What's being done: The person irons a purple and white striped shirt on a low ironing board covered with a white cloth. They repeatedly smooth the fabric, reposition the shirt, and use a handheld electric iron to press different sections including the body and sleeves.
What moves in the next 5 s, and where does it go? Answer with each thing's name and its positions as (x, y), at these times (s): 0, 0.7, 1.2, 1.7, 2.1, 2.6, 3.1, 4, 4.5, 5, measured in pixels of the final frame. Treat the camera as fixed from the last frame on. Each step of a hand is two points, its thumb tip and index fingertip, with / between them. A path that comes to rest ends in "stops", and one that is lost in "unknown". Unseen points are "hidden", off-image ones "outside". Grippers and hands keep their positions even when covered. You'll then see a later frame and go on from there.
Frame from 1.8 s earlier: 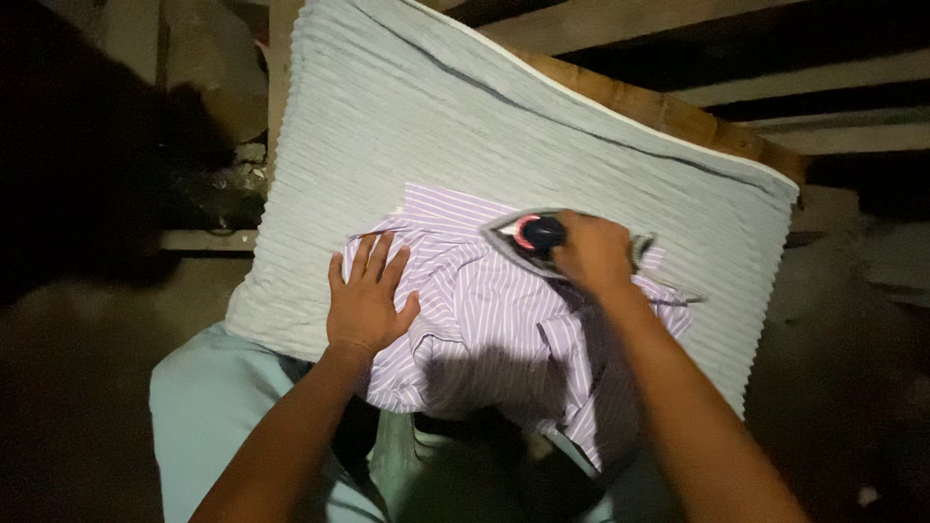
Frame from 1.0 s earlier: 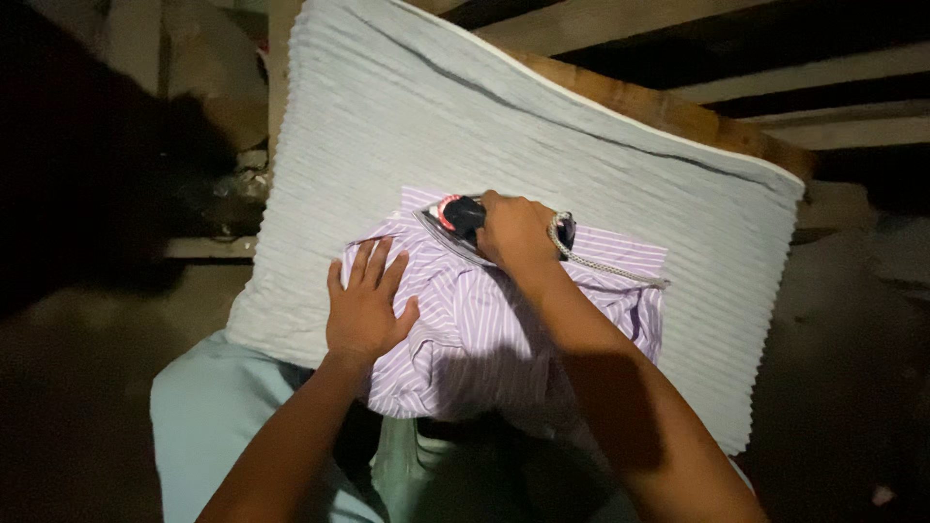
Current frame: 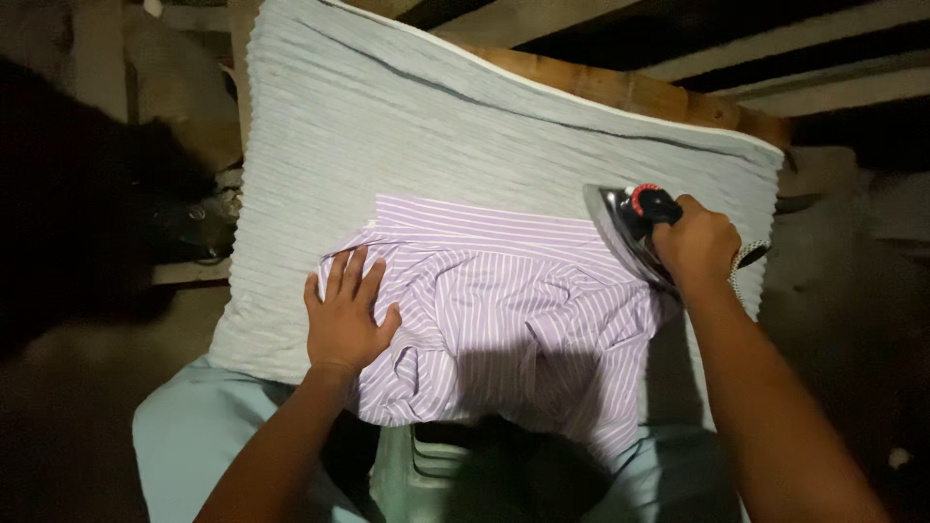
black and silver electric iron: (647, 237) (704, 241) (707, 235) (699, 251) stops
purple and white striped shirt: (487, 320) (487, 320) (487, 320) (487, 320) (473, 317) (471, 308) (462, 318) (452, 322) (434, 332) (552, 41)
left hand: (394, 307)/(379, 261) (395, 306)/(380, 259) (393, 307)/(379, 259) (391, 330)/(376, 291) (403, 368)/(392, 343) (438, 378)/(429, 346) (494, 482)/(492, 414) (384, 442)/(395, 423) (304, 366)/(303, 361) unknown
right hand: (665, 219)/(676, 215) (734, 227)/(754, 230) (685, 285)/(752, 241) (560, 382)/(582, 356) (574, 397)/(613, 371) (596, 387)/(602, 371) (511, 396)/(508, 378) (540, 305)/(540, 311) (576, 305)/(582, 302) outside

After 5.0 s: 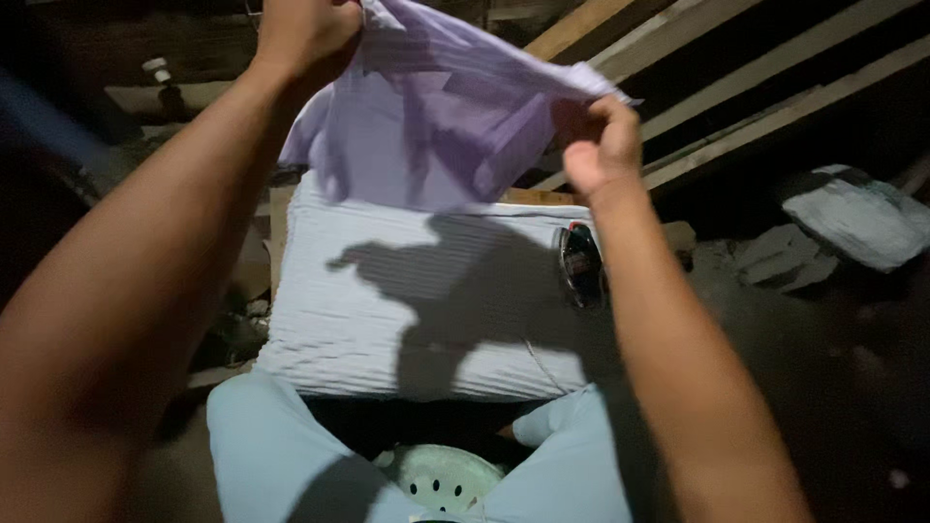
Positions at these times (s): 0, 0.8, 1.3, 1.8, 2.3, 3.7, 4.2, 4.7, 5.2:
purple and white striped shirt: (436, 116) (446, 258) (449, 257) (448, 259) (461, 114) (462, 239) stops
left hand: (342, 5)/(343, 3) (348, 290)/(358, 286) (354, 314)/(364, 305) (357, 325)/(370, 323) (311, 49)/(322, 56) (371, 315)/(374, 294) (379, 312)/(377, 288) (381, 314)/(368, 289) (381, 314)/(369, 289)
right hand: (592, 109)/(584, 92) (497, 334)/(501, 332) (516, 316)/(505, 319) (525, 303)/(512, 309) (606, 77)/(611, 86) (534, 311)/(541, 317) (497, 298)/(494, 286) (494, 297)/(498, 280) (592, 247)/(603, 244)

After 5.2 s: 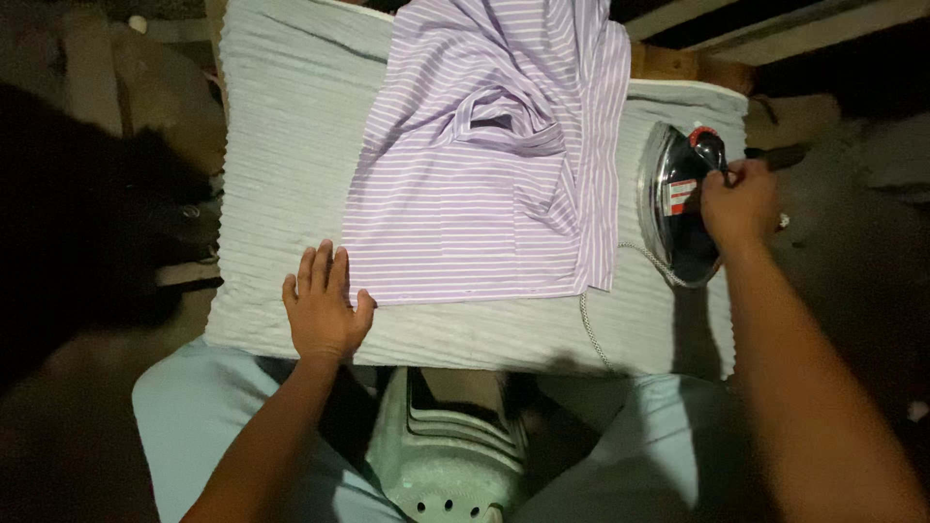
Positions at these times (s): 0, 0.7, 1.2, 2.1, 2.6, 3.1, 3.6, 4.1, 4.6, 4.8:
black and silver electric iron: (683, 202) (767, 250) (630, 275) (545, 262) (546, 258) (446, 253) (547, 249) (502, 247) (458, 253) (510, 253)
right hand: (712, 179)/(731, 173) (801, 231)/(826, 230) (647, 284)/(638, 245) (539, 265)/(540, 237) (544, 263)/(536, 234) (432, 253)/(430, 236) (542, 231)/(548, 218) (492, 246)/(483, 227) (445, 249)/(438, 231) (501, 247)/(501, 225)

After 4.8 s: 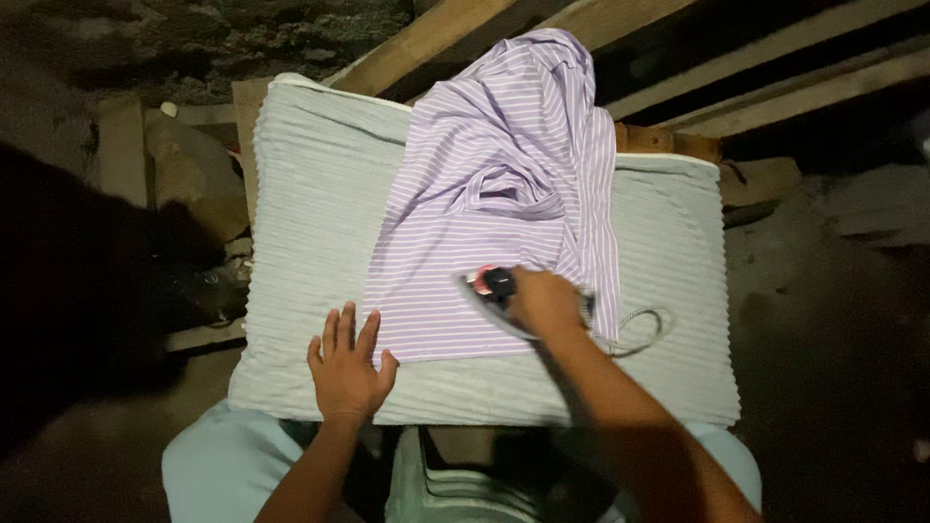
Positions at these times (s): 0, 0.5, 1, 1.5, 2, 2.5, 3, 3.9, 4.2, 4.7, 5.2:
black and silver electric iron: (523, 305) (558, 304) (555, 302) (555, 305) (526, 290) (441, 262) (455, 312) (446, 316) (424, 293) (459, 328) (423, 310)
left hand: (386, 353)/(374, 312) (387, 350)/(376, 315) (373, 247)/(383, 227) (394, 308)/(394, 270) (391, 339)/(386, 300) (386, 343)/(376, 302) (386, 343)/(375, 301) (388, 344)/(375, 303) (388, 343)/(375, 303) (382, 345)/(366, 300) (385, 344)/(364, 298)
right hand: (517, 301)/(517, 280) (554, 284)/(562, 280) (556, 291)/(563, 280) (545, 291)/(554, 281) (489, 286)/(514, 265) (395, 243)/(427, 236) (414, 299)/(447, 290) (403, 302)/(437, 293) (380, 273)/(415, 269) (419, 328)/(442, 305) (375, 306)/(409, 292)

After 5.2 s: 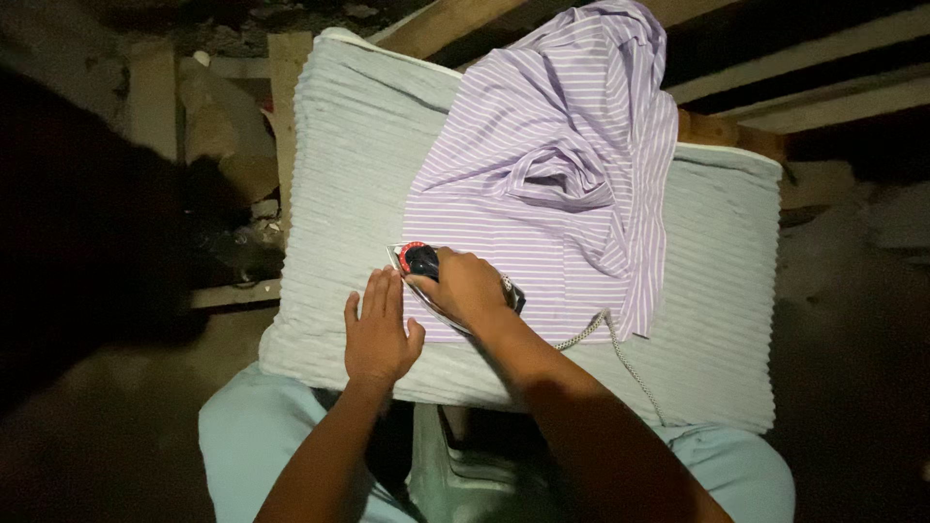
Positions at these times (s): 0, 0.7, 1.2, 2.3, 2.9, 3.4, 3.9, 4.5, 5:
black and silver electric iron: (453, 289) (543, 277) (588, 281) (602, 261) (629, 274) (637, 302) (603, 267) (568, 265) (558, 304)
left hand: (411, 320)/(392, 272) (410, 323)/(412, 280) stops
right hand: (405, 281)/(440, 270) (508, 247)/(546, 254) (578, 246)/(610, 259) (599, 225)/(633, 238) (627, 238)/(660, 253) (618, 278)/(635, 289) (588, 233)/(613, 249) (554, 231)/(579, 239) (537, 278)/(560, 282)

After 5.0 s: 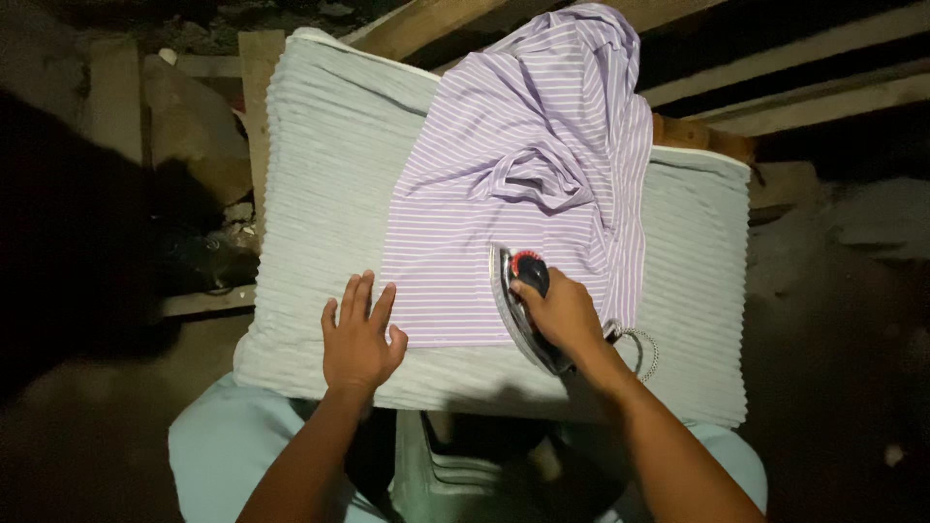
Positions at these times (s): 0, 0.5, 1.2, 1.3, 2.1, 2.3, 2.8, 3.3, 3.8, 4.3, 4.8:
black and silver electric iron: (535, 308) (508, 257) (493, 273) (480, 259) (457, 265) (457, 273) (444, 276) (438, 301) (443, 289) (566, 311) (550, 312)
right hand: (514, 283)/(536, 286) (486, 224)/(516, 234) (465, 241)/(494, 246) (455, 224)/(485, 232) (428, 233)/(461, 240) (427, 242)/(458, 246) (409, 245)/(442, 251) (402, 278)/(432, 275) (404, 266)/(439, 264) (535, 305)/(556, 289) (521, 329)/(535, 303)

